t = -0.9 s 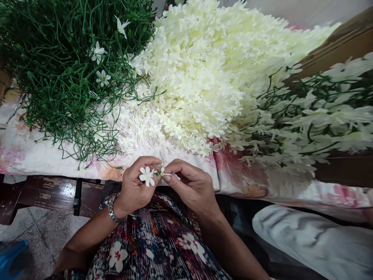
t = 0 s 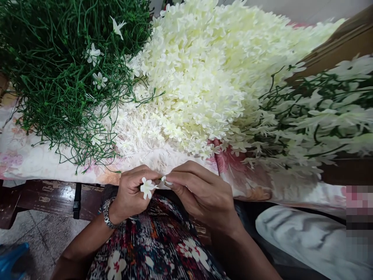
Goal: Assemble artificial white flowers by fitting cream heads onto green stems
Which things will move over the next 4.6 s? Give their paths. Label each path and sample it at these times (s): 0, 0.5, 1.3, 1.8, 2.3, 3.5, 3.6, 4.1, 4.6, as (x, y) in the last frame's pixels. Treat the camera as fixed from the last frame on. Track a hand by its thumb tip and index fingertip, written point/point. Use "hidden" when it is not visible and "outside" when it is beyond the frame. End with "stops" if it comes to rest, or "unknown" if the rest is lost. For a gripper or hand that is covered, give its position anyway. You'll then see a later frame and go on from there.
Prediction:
green stem sprig with white flower heads: (152, 187) (151, 181) (150, 178) (150, 177) (150, 179) (150, 175) (150, 175) (142, 179) (146, 183)
left hand: (157, 182)/(167, 182) (156, 179)/(162, 182) (155, 180)/(157, 184) (155, 177)/(161, 181) (157, 179)/(161, 182) (154, 177)/(155, 182) (154, 177)/(155, 180) (150, 175)/(152, 178) (149, 181)/(158, 175)
right hand: (173, 184)/(164, 180) (168, 179)/(161, 177) (162, 184)/(160, 169) (172, 180)/(164, 174) (172, 180)/(163, 176) (164, 173)/(158, 174) (163, 173)/(157, 174) (171, 180)/(168, 172) (164, 178)/(163, 175)

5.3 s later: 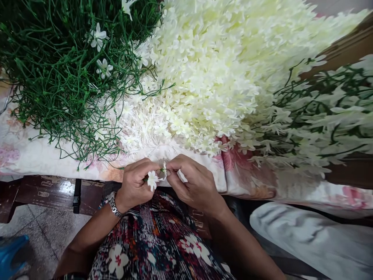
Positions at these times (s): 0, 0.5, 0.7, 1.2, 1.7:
green stem sprig with white flower heads: (156, 178) (154, 173) (150, 170) (156, 175) (160, 172)
right hand: (170, 171)/(167, 172) (170, 171)/(165, 169) (182, 171)/(178, 166) (175, 174)/(169, 173) (177, 171)/(170, 170)

